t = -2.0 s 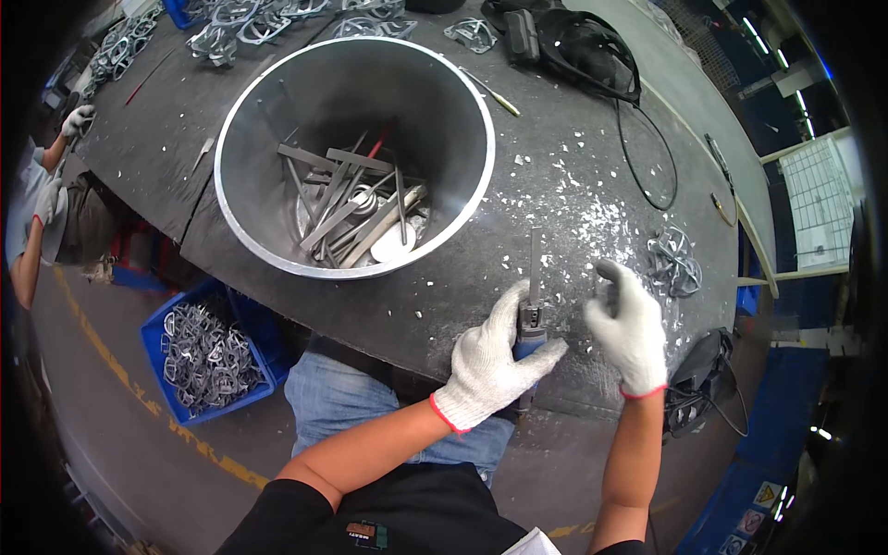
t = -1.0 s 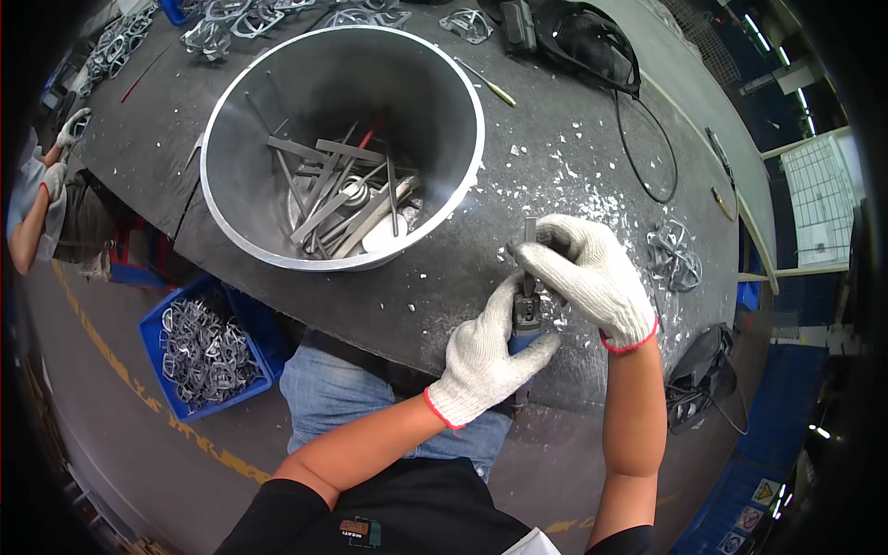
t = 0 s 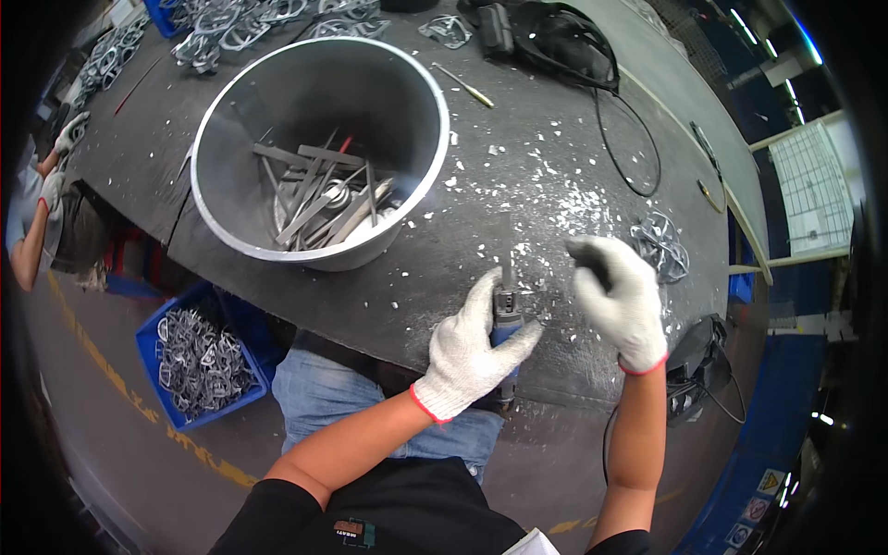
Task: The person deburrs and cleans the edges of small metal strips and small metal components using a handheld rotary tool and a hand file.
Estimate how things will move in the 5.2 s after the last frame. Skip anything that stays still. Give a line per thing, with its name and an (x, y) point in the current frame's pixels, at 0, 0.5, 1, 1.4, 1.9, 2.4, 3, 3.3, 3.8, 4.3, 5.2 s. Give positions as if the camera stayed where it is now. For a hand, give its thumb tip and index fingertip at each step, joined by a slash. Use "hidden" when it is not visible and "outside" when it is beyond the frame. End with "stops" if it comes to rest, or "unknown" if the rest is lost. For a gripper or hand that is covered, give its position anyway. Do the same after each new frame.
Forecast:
thin metal hex key: (550, 284) (567, 279) (558, 271) (547, 295) (549, 302) (525, 316) (539, 311) (525, 315) hidden hidden hidden
right hand: (584, 272)/(577, 246) (570, 276)/(565, 267) (559, 271)/(552, 257) (567, 277)/(562, 264) (585, 308)/(574, 298) (535, 344)/(533, 322) (549, 318)/(544, 297) (543, 319)/(533, 304) (538, 311)/(535, 296) (537, 314)/(534, 293) (530, 381)/(517, 345)

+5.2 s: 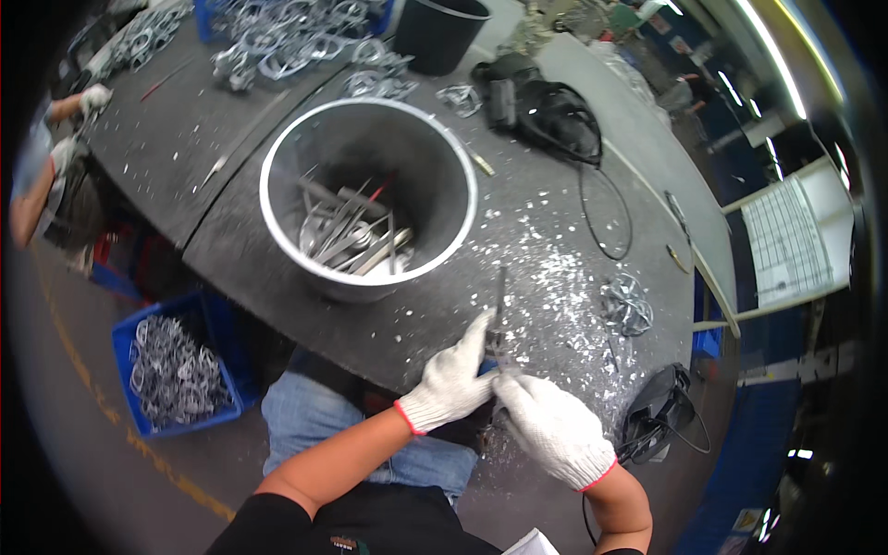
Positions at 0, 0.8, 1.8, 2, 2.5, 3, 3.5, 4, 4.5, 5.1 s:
thin metal hex key: hidden hidden (511, 330) (528, 343) (515, 374) hidden hidden hidden (421, 349) (435, 332)
left hand: (510, 371)/(486, 305) (494, 376)/(488, 312) (490, 388)/(503, 335) (490, 387)/(512, 328) (492, 382)/(507, 321) (491, 379)/(504, 320) (486, 372)/(497, 345) (492, 358)/(490, 334) (486, 337)/(485, 315) (438, 323)/(486, 305)
right hand: (516, 409)/(506, 378) (495, 419)/(499, 382) (517, 309)/(530, 307) (557, 305)/(564, 293) (512, 403)/(525, 383) (483, 421)/(478, 399) (458, 372)/(479, 346) (469, 368)/(485, 345) (447, 367)/(475, 346) (447, 350)/(476, 341)

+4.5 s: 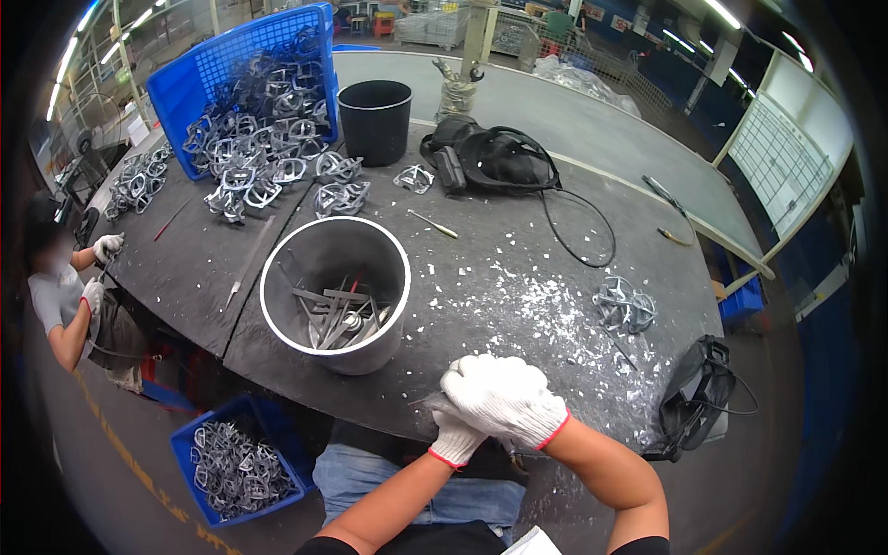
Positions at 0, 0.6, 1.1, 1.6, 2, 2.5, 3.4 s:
blue pneumatic filing tool: hidden hidden hidden hidden hidden (500, 378) (580, 355)
thin metal hex key: (422, 400) (430, 383) (430, 372) (426, 375) (452, 391) (330, 311) hidden
left hand: (483, 377)/(481, 360) (445, 377)/(483, 350) (457, 381)/(485, 355) (475, 390)/(488, 370) (510, 379)/(489, 361) (511, 375)/(487, 367) (289, 346)/(322, 346)
right hand: (445, 409)/(466, 387) (441, 395)/(465, 382) (439, 385)/(468, 379) (437, 388)/(468, 382) (489, 389)/(474, 374) (395, 303)/(382, 263) (567, 383)/(588, 362)

